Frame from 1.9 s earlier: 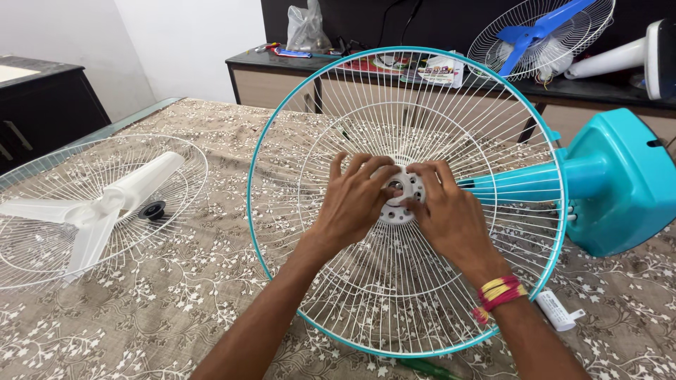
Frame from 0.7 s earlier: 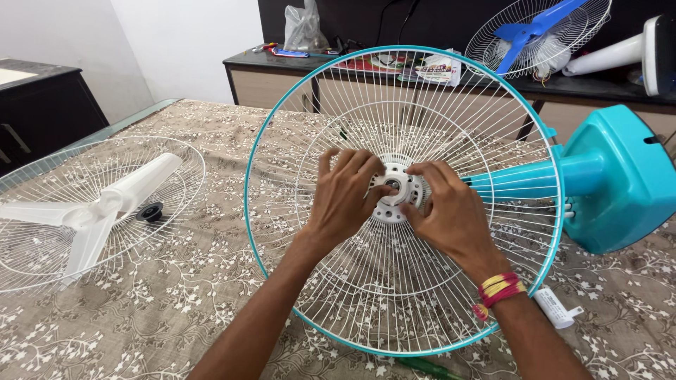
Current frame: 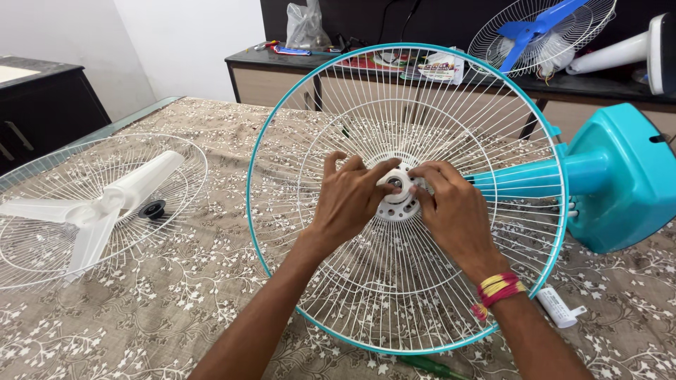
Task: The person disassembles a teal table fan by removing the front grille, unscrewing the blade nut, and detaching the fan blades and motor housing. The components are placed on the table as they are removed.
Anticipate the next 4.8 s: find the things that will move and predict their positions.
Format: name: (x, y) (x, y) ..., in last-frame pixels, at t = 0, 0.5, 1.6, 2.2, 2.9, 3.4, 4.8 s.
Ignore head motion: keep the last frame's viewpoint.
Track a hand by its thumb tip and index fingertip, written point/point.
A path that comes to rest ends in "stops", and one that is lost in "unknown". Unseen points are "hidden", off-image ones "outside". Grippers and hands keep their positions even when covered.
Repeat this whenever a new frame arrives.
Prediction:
left hand: (396, 182)/(397, 168) (396, 189)/(378, 181) (396, 190)/(387, 177) (395, 185)/(392, 149) (394, 190)/(389, 168) (397, 188)/(380, 171) (391, 192)/(385, 173)
right hand: (410, 189)/(412, 176) (410, 200)/(410, 181) (401, 211)/(407, 169) (407, 198)/(396, 170) (384, 214)/(406, 170) (392, 205)/(396, 167) (405, 195)/(401, 179)

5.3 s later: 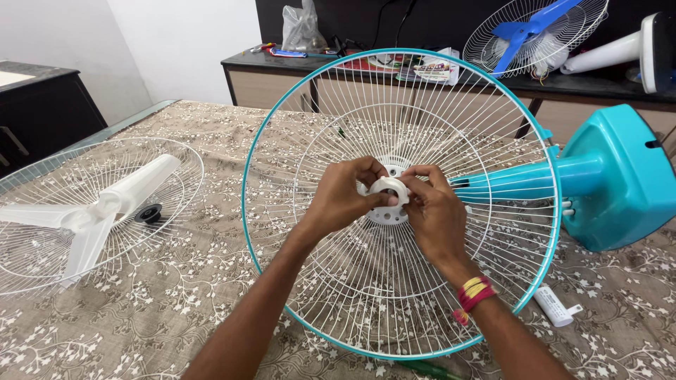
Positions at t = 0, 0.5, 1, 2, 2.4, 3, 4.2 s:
teal-rimmed wire grille: (393, 196) (385, 193) (383, 194) (384, 195) (384, 200) (376, 225) (359, 264)
white plastic ring nut: (389, 193) (372, 198) (141, 180) (138, 221) (137, 236) stops
left hand: (392, 200)/(387, 179) (378, 198)/(375, 181) (139, 173)/(143, 166) (184, 182)/(185, 176) (265, 187)/(276, 192) (241, 211)/(271, 208) (226, 218)/(259, 220)
right hand: (400, 197)/(395, 184) (390, 198)/(386, 183) (382, 199)/(384, 191) (381, 202)/(385, 196) (381, 209)/(384, 200) (378, 234)/(372, 229) (426, 204)/(433, 195)

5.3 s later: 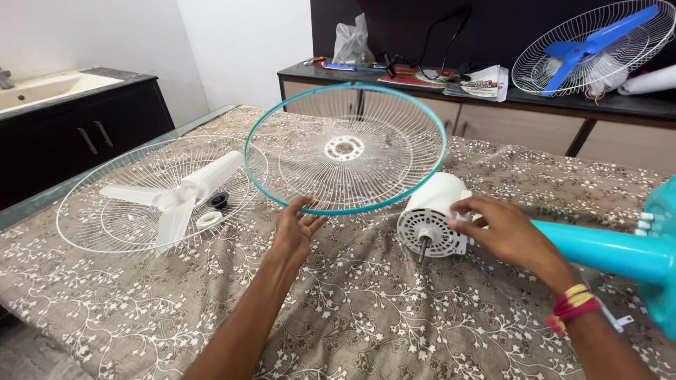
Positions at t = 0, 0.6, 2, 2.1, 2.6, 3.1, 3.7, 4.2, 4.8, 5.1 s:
teal fan body with white motor: (581, 249) (576, 243) (573, 234) (573, 237) (572, 235) (583, 231) (597, 212) (590, 211) (595, 206) (588, 212)
left hand: (308, 199)/(309, 199) (323, 192)/(317, 195) (385, 227)/(389, 199) (402, 239)/(407, 203) (412, 235)/(407, 203) (424, 225)/(416, 197) (443, 224)/(426, 192) (447, 274)/(429, 185) (465, 250)/(432, 185) (471, 265)/(436, 189)
right hand: (451, 224)/(455, 209) (448, 239)/(448, 210) (460, 240)/(454, 207) (453, 243)/(452, 206) (474, 254)/(459, 194) (479, 238)/(468, 188) (490, 249)/(491, 209) (490, 245)/(484, 203) (552, 266)/(528, 224) outside/(472, 362)

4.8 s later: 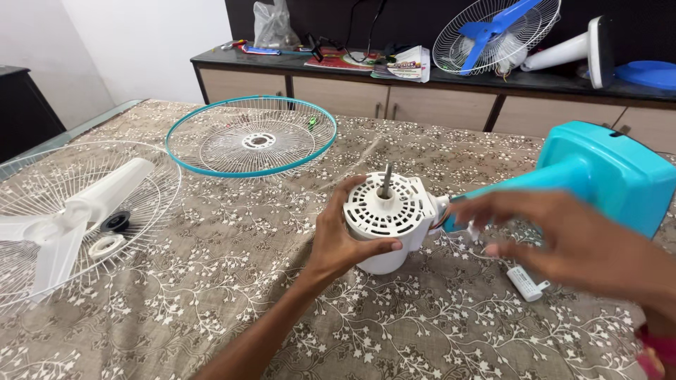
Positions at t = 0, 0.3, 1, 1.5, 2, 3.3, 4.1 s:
teal fan body with white motor: (518, 192) (513, 202) (532, 194) (512, 197) (506, 196) stops
green screwdriver: hidden hidden (437, 181) (411, 176) (404, 182) (400, 188) (397, 186)
left hand: (399, 246)/(361, 177) (407, 262)/(365, 183) (396, 246)/(359, 187) (398, 256)/(356, 183) stops
right hand: (483, 253)/(458, 210) outside/(418, 361) (440, 182)/(428, 145) (416, 172)/(411, 142) (409, 177)/(401, 148) (401, 191)/(391, 162) (394, 194)/(383, 145)

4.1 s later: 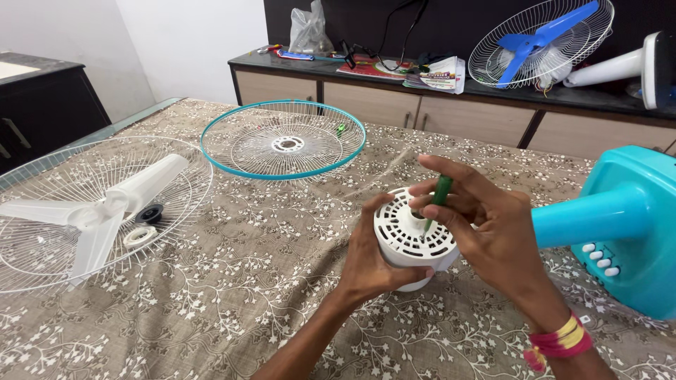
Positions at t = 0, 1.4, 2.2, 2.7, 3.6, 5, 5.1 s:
right hand: (432, 210)/(425, 159) (416, 210)/(434, 162) (427, 208)/(435, 152) (429, 204)/(434, 162) (438, 198)/(439, 156) (434, 204)/(441, 154) (435, 198)/(444, 159)

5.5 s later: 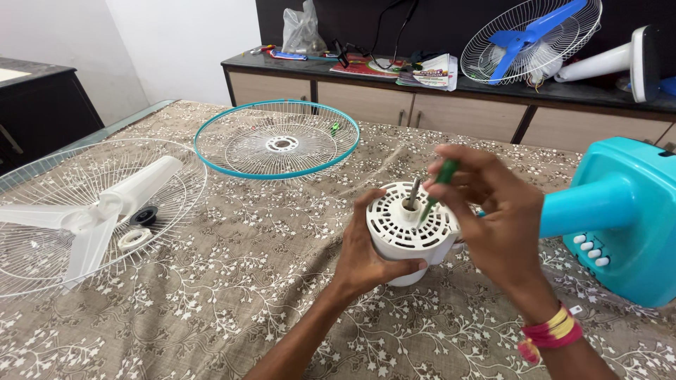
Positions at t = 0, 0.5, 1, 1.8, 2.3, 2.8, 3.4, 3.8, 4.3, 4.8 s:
teal fan body with white motor: (553, 213) (563, 223) (560, 233) (560, 266) (553, 275) (549, 278) (546, 278) (546, 280) (549, 267) (530, 236)
green screwdriver: (437, 190) (484, 202) (464, 213) (432, 235) (433, 236) (424, 303) (447, 375) stops
left hand: (421, 265)/(384, 188) (422, 267)/(371, 171) (406, 273)/(380, 195) (387, 275)/(401, 216) (378, 263)/(399, 221) (387, 249)/(385, 225) (396, 248)/(394, 223) (391, 253)/(392, 228) (396, 244)/(370, 235) (408, 249)/(381, 245)
right hand: (435, 186)/(442, 148) (440, 214)/(451, 194) (432, 269)/(447, 214) (428, 276)/(427, 236) (427, 271)/(436, 229) (435, 319)/(428, 307) (411, 258)/(415, 225) (416, 257)/(411, 231) (411, 258)/(419, 228) (420, 257)/(407, 226)

